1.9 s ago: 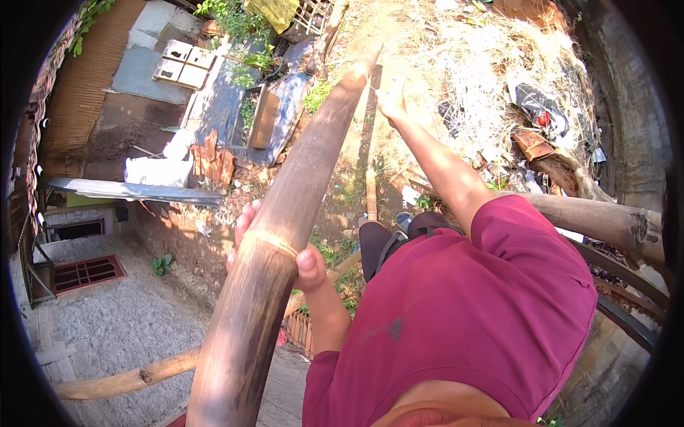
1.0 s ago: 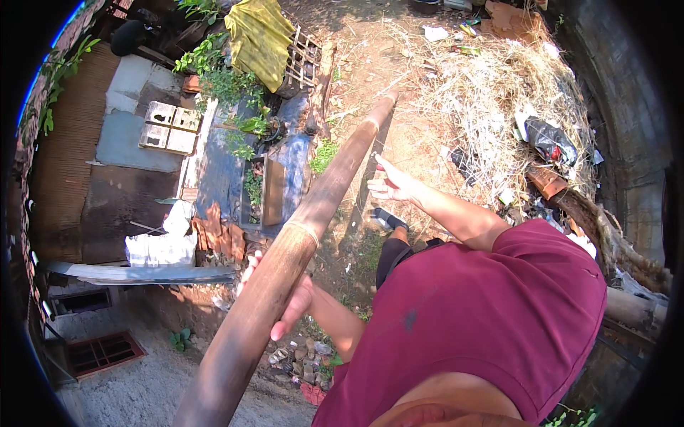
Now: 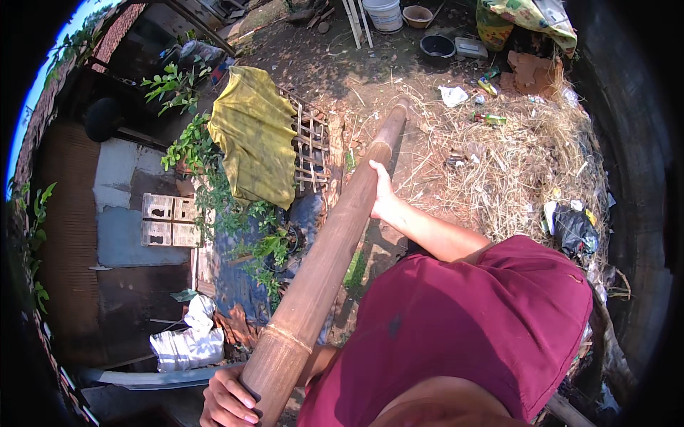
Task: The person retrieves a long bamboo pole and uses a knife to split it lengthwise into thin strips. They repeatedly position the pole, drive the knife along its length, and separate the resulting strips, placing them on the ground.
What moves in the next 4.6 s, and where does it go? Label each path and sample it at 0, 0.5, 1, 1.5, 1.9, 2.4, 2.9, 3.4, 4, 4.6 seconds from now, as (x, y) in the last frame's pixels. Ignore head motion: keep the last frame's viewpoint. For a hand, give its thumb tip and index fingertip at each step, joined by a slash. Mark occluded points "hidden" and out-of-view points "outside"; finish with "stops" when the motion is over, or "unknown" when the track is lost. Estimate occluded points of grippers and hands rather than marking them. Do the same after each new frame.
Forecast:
long bamboo pole: (337, 240) outside outside outside outside (178, 3) (166, 44) (152, 55) (140, 80) (172, 101)
left hand: outside (170, 186)/(162, 156) (187, 47)/(180, 32) outside (192, 6)/(179, 7) (149, 32)/(148, 35) (147, 52)/(146, 57) (158, 68)/(158, 70) (170, 80)/(174, 83) (163, 118)/(162, 123)
right hand: (372, 161)/(352, 175) (308, 81)/(303, 94) (286, 37)/(279, 47) (267, 18)/(267, 25) (254, 22)/(256, 28) (229, 32)/(231, 37) (204, 36)/(208, 36) (155, 61)/(153, 59) (150, 92)/(150, 91) (189, 107)/(190, 109)

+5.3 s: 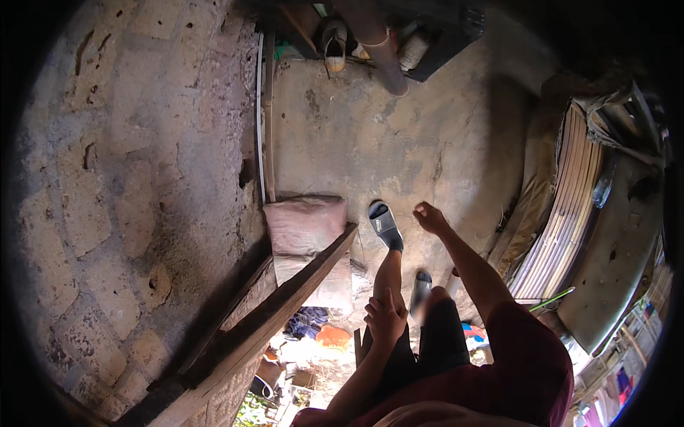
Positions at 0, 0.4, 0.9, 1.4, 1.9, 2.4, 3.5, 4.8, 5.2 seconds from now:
machete with dark handle: hidden hidden outside outside outside outside (586, 145) (503, 330) (500, 345)
left hand: (404, 310)/(386, 289) (408, 271)/(381, 265) outside outside outside outside (533, 26)/(514, 23) (497, 337)/(500, 335) (491, 355)/(493, 352)
right hand: (413, 212)/(417, 208) (401, 199)/(404, 197) (466, 129)/(467, 136) (459, 17)/(462, 24) outside outside (586, 131)/(579, 127) (359, 335)/(353, 332) (373, 372)/(371, 365)

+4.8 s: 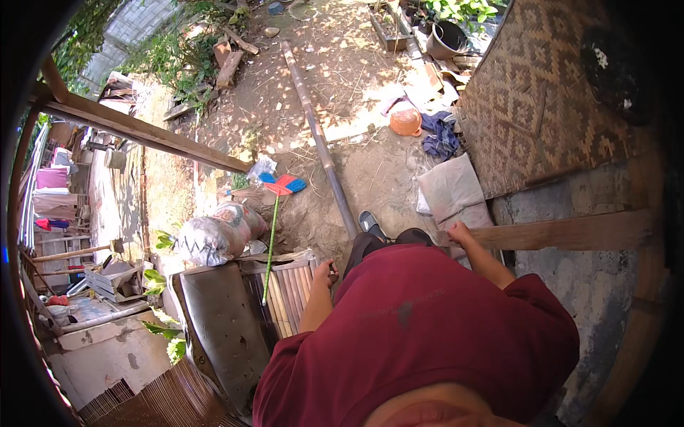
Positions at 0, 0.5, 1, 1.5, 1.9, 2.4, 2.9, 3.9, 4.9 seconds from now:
machete with dark handle: (332, 270) (318, 254) (313, 214) (308, 174) (308, 113) (374, 91) (404, 136) (436, 163) (374, 168)
left hand: (332, 262)/(333, 266) (318, 241)/(319, 244) (324, 239)/(325, 242) (313, 159)/(312, 165) (308, 119)/(305, 121) (368, 95)/(364, 93) (390, 135)/(386, 131) (425, 165)/(422, 162) (373, 173)/(365, 175)
right hand: (447, 231)/(451, 231) (427, 203)/(429, 207) (407, 165)/(413, 162) (433, 118)/(437, 119) (418, 164)/(419, 168) (373, 222)/(367, 224) (366, 251)/(361, 252) (401, 278)/(398, 280) (465, 256)/(465, 262)

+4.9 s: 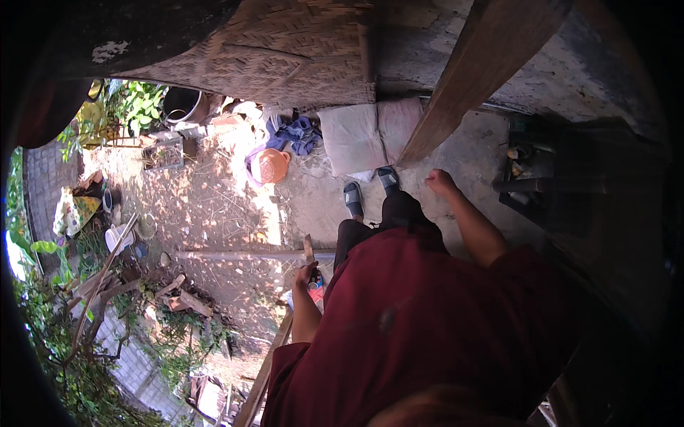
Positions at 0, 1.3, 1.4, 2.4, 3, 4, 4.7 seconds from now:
long bamboo pole: (256, 255) (256, 255) (256, 255) (259, 275) (201, 332) (197, 371) (198, 385)
machete with dark handle: (310, 256) (370, 269) (374, 266) (365, 303) (229, 380) (200, 395) (192, 398)
short wooden club: hidden hidden hidden (316, 127) (291, 135) (233, 249) (217, 328)
blue-purple cloth: (294, 136) (294, 136) (294, 136) (249, 163) (226, 400) stops
left hand: (315, 262)/(315, 268) (371, 260)/(374, 260) (375, 258)/(379, 258) (365, 296)/(366, 294) (255, 360)/(255, 362) (209, 391)/(209, 383) (197, 396)/(195, 387)
right hand: (424, 181)/(430, 180) (330, 119)/(331, 115) (332, 114)/(332, 111) (311, 109)/(311, 92) (262, 144)/(276, 160) (266, 261)/(260, 235) (230, 333)/(197, 315)

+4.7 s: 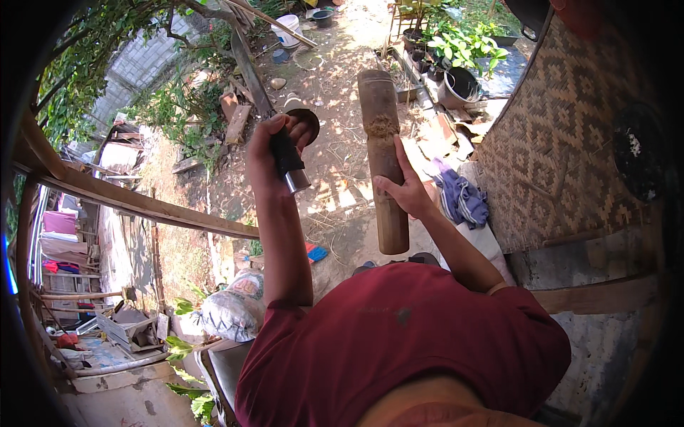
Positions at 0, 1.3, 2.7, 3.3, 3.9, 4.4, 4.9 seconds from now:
long bamboo pole: (302, 124) (288, 79) (280, 74) (286, 73) (281, 70) (277, 69) (275, 66)
machete with dark handle: (264, 107) (244, 154) (276, 97) (278, 93) (272, 86) (268, 88) (265, 87)
short wooden club: (384, 160) (312, 61) (316, 65) (312, 52) (307, 49) (303, 50) (313, 54)
left hand: (277, 119)/(289, 117) (282, 176)/(278, 176) (312, 130)/(294, 133) (310, 131)/(294, 133) (303, 127)/(285, 128) (299, 127)/(284, 131) (298, 122)/(280, 125)
right hand: (380, 179)/(402, 135) (285, 107)/(314, 41) (300, 95)/(317, 43) (293, 64)/(306, 13) (291, 57)/(301, 15) (284, 58)/(295, 16) (300, 61)/(312, 21)

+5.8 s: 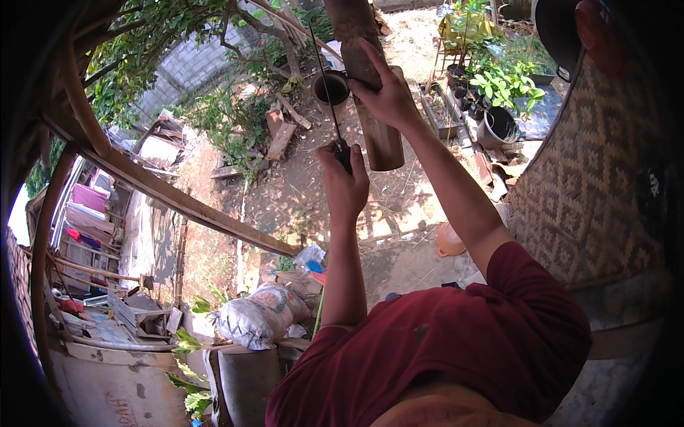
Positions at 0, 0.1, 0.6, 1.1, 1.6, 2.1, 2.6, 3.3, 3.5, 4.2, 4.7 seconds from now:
long bamboo pole: (331, 91) (332, 90) (332, 90) (333, 95) (334, 94) (345, 96) (334, 89) (306, 74) (298, 60) (324, 35) (330, 29)
machete with dark handle: (331, 107) (332, 107) (332, 106) (336, 108) (338, 107) (346, 113) (313, 94) (290, 94) (281, 74) (307, 45) (314, 43)
short wooden club: (366, 77) (367, 76) (387, 87) (403, 71) (408, 63) (400, 74) (405, 75) (355, 29) outside outside (386, 14)
left hand: (356, 148)/(338, 148) (356, 148)/(339, 148) (357, 147)/(338, 145) (358, 146)/(337, 144) (360, 146)/(340, 144) (359, 152)/(341, 147) (312, 124)/(294, 122) (287, 118)/(276, 121) (282, 93)/(272, 100) (307, 61)/(298, 64) (312, 55)/(302, 55)
right hand: (354, 86)/(365, 46) (355, 85)/(365, 45) (375, 104)/(388, 55) (399, 110)/(408, 42) (406, 105)/(415, 31) (425, 129)/(426, 47) (413, 101)/(415, 44) (358, 56)/outside outside outside (382, 12)/(391, 9)

